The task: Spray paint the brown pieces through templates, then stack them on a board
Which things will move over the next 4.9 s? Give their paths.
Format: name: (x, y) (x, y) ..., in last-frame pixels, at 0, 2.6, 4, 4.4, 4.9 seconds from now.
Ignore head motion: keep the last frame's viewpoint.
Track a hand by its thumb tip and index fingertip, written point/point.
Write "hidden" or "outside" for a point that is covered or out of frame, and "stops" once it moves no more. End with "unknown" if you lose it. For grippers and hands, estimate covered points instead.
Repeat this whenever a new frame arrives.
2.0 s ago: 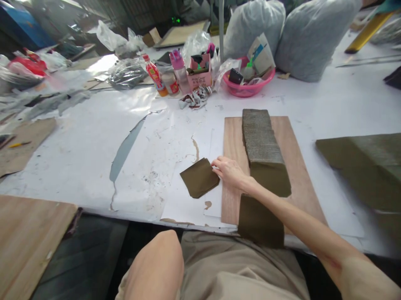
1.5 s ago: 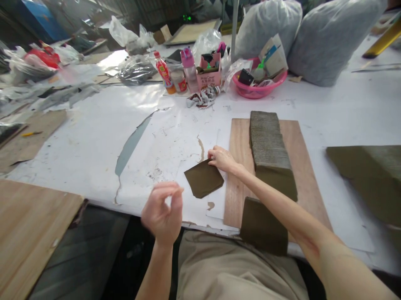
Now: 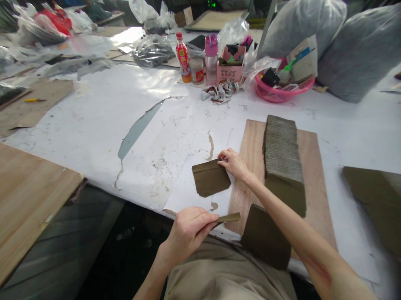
right hand: (219, 162)/(218, 160) (267, 218)/(272, 215) (269, 213)/(269, 214) (272, 214)/(267, 214) (273, 215)/(263, 212)

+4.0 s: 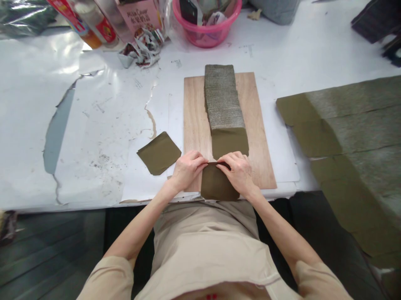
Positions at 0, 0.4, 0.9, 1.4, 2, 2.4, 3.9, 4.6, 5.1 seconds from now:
left hand: (207, 164)/(206, 165) (205, 163)/(205, 164) (205, 163)/(205, 165) (203, 166)/(205, 163) (202, 167)/(206, 164) (202, 167)/(206, 164) (202, 171)/(208, 165) stops

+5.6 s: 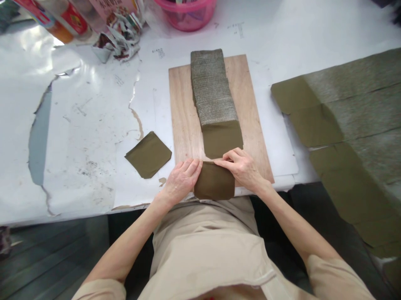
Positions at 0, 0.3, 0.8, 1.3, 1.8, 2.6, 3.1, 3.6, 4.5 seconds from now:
left hand: (195, 172)/(201, 163) (197, 174)/(204, 163) (198, 172)/(208, 162) (201, 171)/(213, 161) (206, 172)/(218, 162) (209, 170)/(226, 161) (210, 170)/(229, 162) (198, 172)/(204, 164) (210, 169)/(210, 168)
right hand: (223, 165)/(216, 163) (224, 164)/(216, 162) (231, 163)/(223, 163) (233, 164)/(224, 164) (234, 164)/(225, 161) (240, 165)/(230, 163) (242, 166)/(233, 161) (243, 166)/(235, 163) (231, 168)/(229, 169)

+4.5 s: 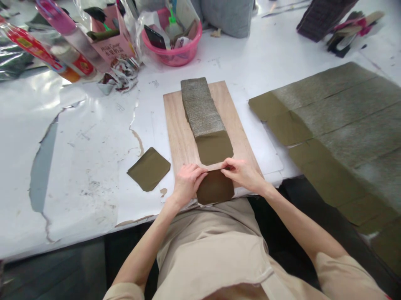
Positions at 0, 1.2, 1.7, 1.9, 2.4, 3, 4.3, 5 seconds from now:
olive-brown fabric pocket piece: (215, 187) (198, 186) (192, 183) (167, 174) (152, 168) (154, 168) (149, 169) (149, 169)
olive-brown fabric pocket piece: (214, 148) (214, 148) (214, 148) (214, 148) (214, 148) (214, 144) (219, 174) (210, 188)
left hand: (206, 174)/(206, 174) (184, 179)/(186, 182) (176, 176)/(179, 180) (150, 169)/(154, 169) (133, 165)/(137, 164) (144, 164)/(142, 161) (196, 163)/(197, 164) (199, 176)/(197, 178)
right hand: (224, 171)/(223, 173) (209, 161)/(207, 164) (202, 160)/(202, 160) (213, 157)/(212, 156) (216, 160)/(214, 160) (215, 157)/(213, 160) (222, 186)/(219, 189) (212, 170)/(211, 169)

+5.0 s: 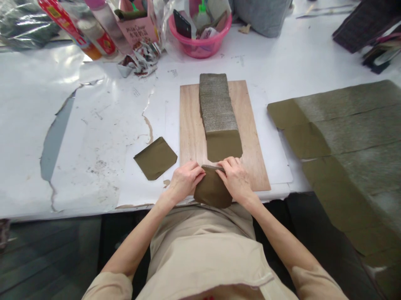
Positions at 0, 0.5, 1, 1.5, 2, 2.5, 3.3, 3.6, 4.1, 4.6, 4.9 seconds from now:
left hand: (204, 174)/(202, 176) (205, 167)/(207, 165) (205, 167)/(204, 168) (202, 169)/(205, 170) (200, 169)/(205, 169) (199, 170)/(205, 169) (199, 170)/(205, 168) (199, 170)/(205, 168) (194, 173)/(201, 169) (206, 176)/(214, 168) (205, 176)/(213, 168)
right hand: (219, 170)/(218, 168) (218, 169)/(219, 172) (219, 171)/(215, 171) (219, 170)/(213, 170) (219, 170)/(213, 170) (219, 171)/(211, 170) (219, 171)/(211, 169) (219, 171)/(210, 169) (219, 171)/(211, 169) (221, 171)/(214, 170) (229, 171)/(222, 172)

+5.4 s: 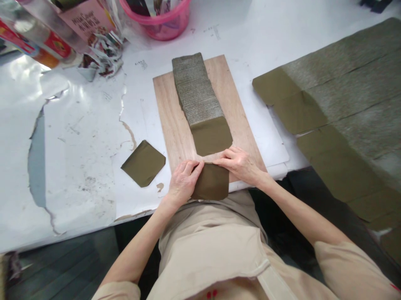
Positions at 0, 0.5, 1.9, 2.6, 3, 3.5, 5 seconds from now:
left hand: (197, 172)/(206, 161) (199, 173)/(205, 162) (203, 174)/(214, 162) (207, 174)/(219, 163) (207, 173)/(220, 163) (207, 174)/(220, 163) (198, 172)/(203, 167)
right hand: (221, 163)/(215, 163) (222, 165)/(214, 165) (231, 166)/(221, 163) (232, 166)/(225, 164) (233, 166)/(227, 165) (231, 166)/(226, 166) (223, 167)/(227, 167)

